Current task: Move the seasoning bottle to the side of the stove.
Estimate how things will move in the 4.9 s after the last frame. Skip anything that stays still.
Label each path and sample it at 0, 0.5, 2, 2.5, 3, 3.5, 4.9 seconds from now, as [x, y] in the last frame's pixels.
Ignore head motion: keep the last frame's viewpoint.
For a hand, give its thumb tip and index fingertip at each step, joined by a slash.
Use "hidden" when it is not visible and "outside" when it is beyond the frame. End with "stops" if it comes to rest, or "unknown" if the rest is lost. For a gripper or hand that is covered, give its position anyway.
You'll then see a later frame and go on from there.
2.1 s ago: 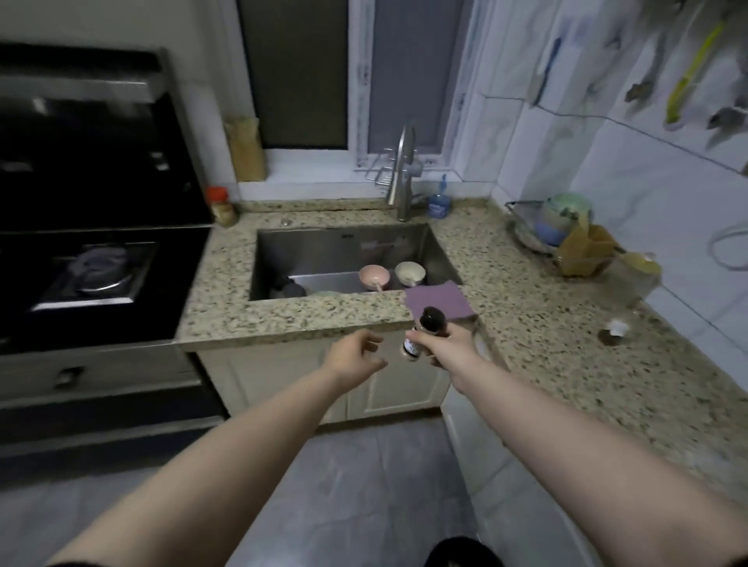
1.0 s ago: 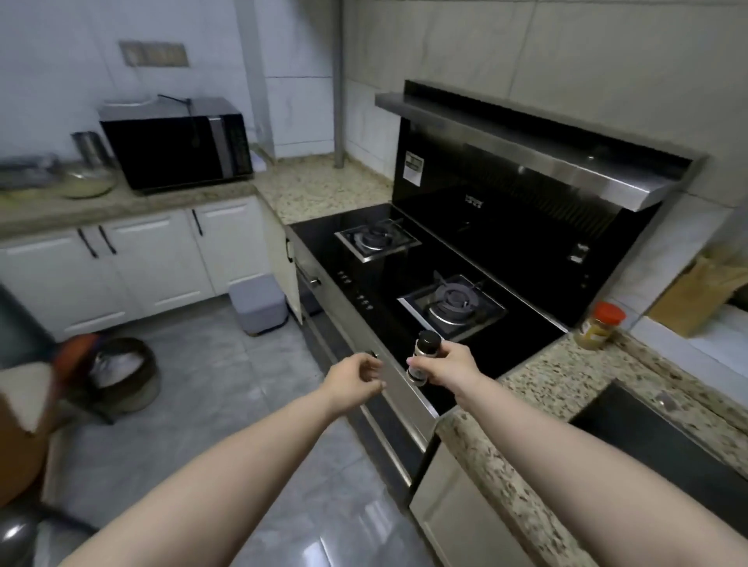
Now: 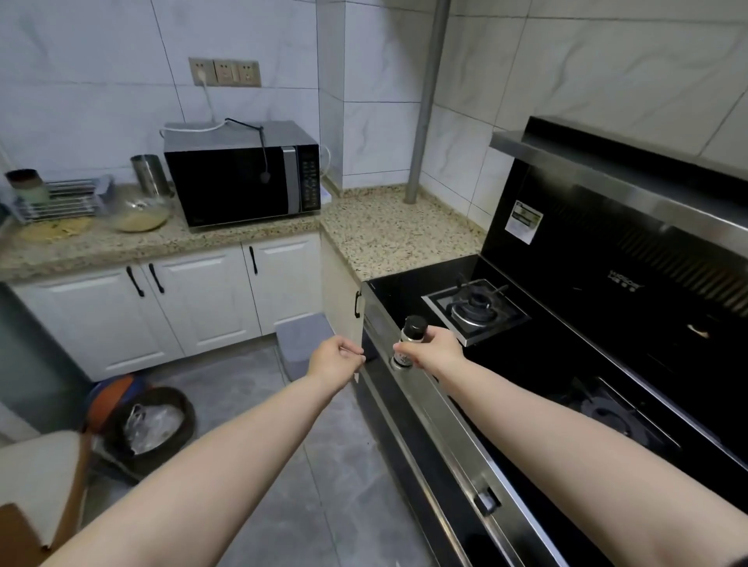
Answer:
small black-capped seasoning bottle: [409, 341] [398, 268] [431, 210] [448, 209] [457, 212] [477, 214] [469, 192]
left hand: [357, 361]/[360, 358] [356, 274]/[358, 271] [402, 209]/[403, 210] [431, 235]/[440, 232] [452, 243]/[459, 239] [476, 240]/[476, 236] [480, 260]/[482, 253]
right hand: [391, 346]/[402, 341] [387, 278]/[393, 273] [428, 223]/[437, 225] [446, 230]/[455, 229] [453, 232]/[463, 230] [463, 239]/[467, 236] [492, 262]/[496, 256]

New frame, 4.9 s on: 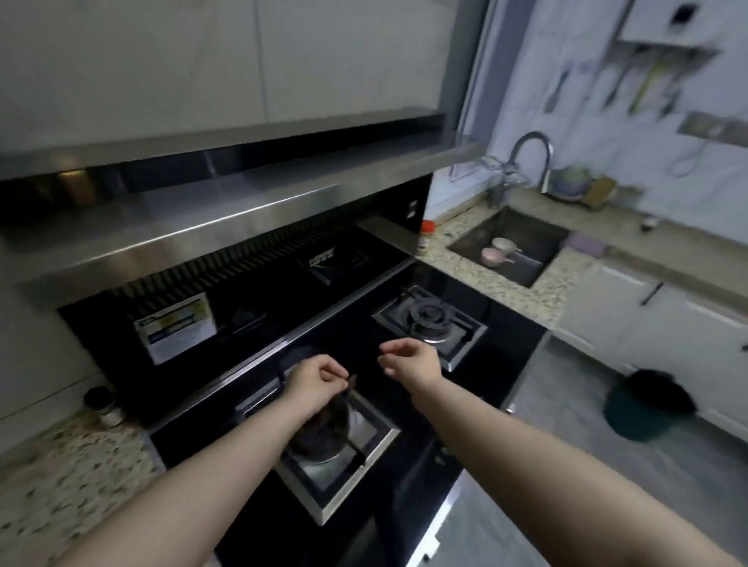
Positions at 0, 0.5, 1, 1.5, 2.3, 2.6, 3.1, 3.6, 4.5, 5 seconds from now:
clear spice grinder with white top: [649, 223] [649, 223] [649, 223] [649, 223] [649, 223] [649, 223] [649, 223] [655, 229] [635, 224] [587, 197]
left hand: [344, 387]/[346, 380] [608, 367]/[626, 360] [703, 325]/[722, 335] [700, 292]/[717, 293] [720, 240]/[724, 240] [703, 225]/[708, 226] [685, 201]/[689, 202] [676, 205]/[671, 203] [657, 204]/[657, 202] [610, 184]/[613, 176]
right hand: [379, 363]/[382, 352] [691, 385]/[688, 373] outside outside outside outside/[747, 240] [724, 212]/[716, 216] [677, 209]/[684, 218] [653, 206]/[656, 205] [619, 179]/[620, 176]

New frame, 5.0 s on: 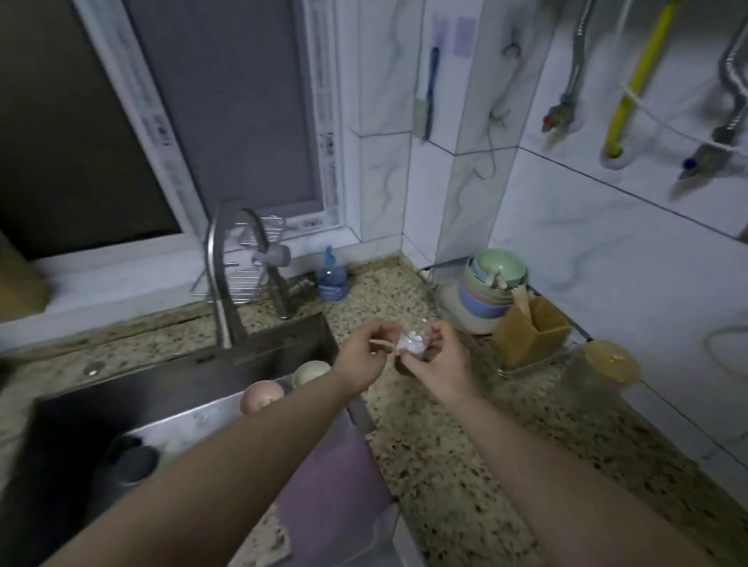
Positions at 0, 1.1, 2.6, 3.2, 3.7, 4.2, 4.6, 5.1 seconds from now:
clear spice grinder with white top: [413, 345] hidden hidden hidden hidden outside outside outside

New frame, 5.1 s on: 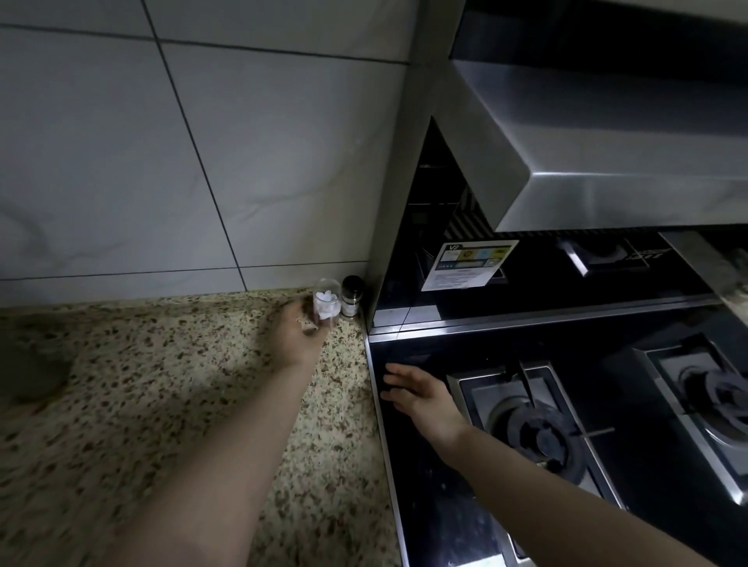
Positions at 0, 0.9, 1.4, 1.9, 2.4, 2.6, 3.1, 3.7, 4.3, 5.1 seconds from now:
clear spice grinder with white top: [326, 304] [422, 369] hidden hidden hidden hidden hidden hidden hidden hidden
left hand: [330, 326]/[311, 307] [723, 439]/[740, 470] outside outside outside outside outside outside outside outside
right hand: [390, 392]/[385, 369] outside outside outside outside outside outside outside outside outside

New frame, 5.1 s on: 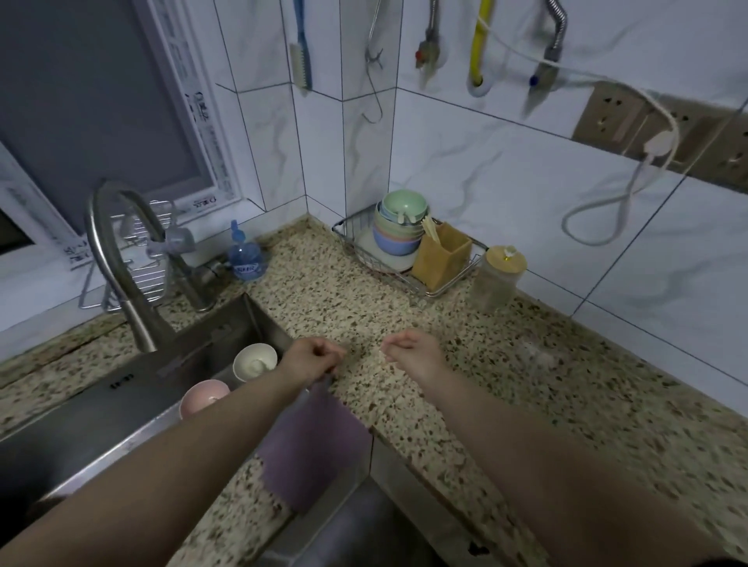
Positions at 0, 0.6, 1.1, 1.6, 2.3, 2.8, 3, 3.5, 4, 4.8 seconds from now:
left hand: [337, 359]/[342, 359] [317, 324]/[321, 322] [241, 383]/[247, 379] outside outside outside outside outside outside unknown
right hand: [382, 347]/[383, 343] [362, 316]/[359, 311] [291, 353]/[286, 344] [102, 456]/[86, 455] outside outside outside outside outside unknown

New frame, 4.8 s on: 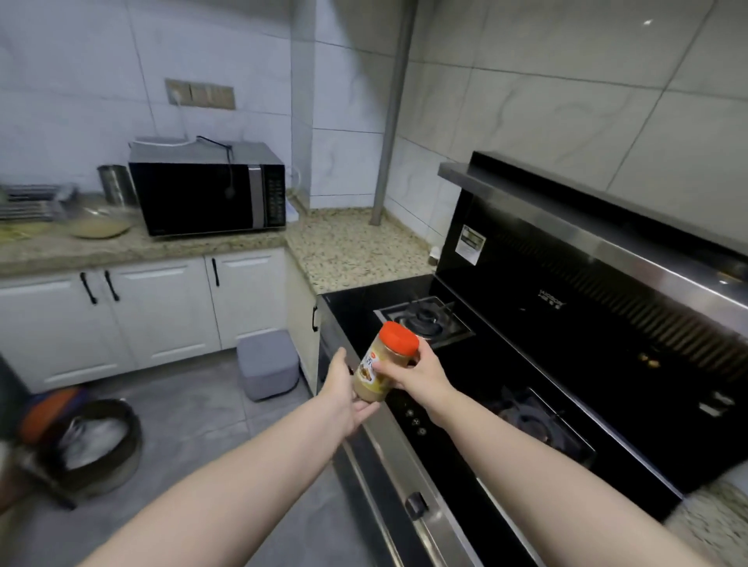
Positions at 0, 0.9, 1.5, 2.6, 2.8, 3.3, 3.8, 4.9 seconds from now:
red-lidded seasoning jar with yellow label: [385, 361] [344, 269] [334, 229] [383, 239] [396, 238] [426, 238] [424, 226] hidden
left hand: [347, 347]/[369, 374] [316, 255]/[329, 279] [318, 220]/[324, 242] [377, 252]/[387, 245] [390, 251]/[399, 244] [419, 250]/[426, 241] [416, 246]/[417, 240] [456, 369]/[451, 364]
right hand: [371, 368]/[392, 338] [337, 265]/[348, 261] [327, 228]/[340, 223] [376, 245]/[389, 241] [389, 245]/[403, 243] [407, 249]/[419, 250] [415, 249]/[424, 248] [439, 372]/[444, 368]

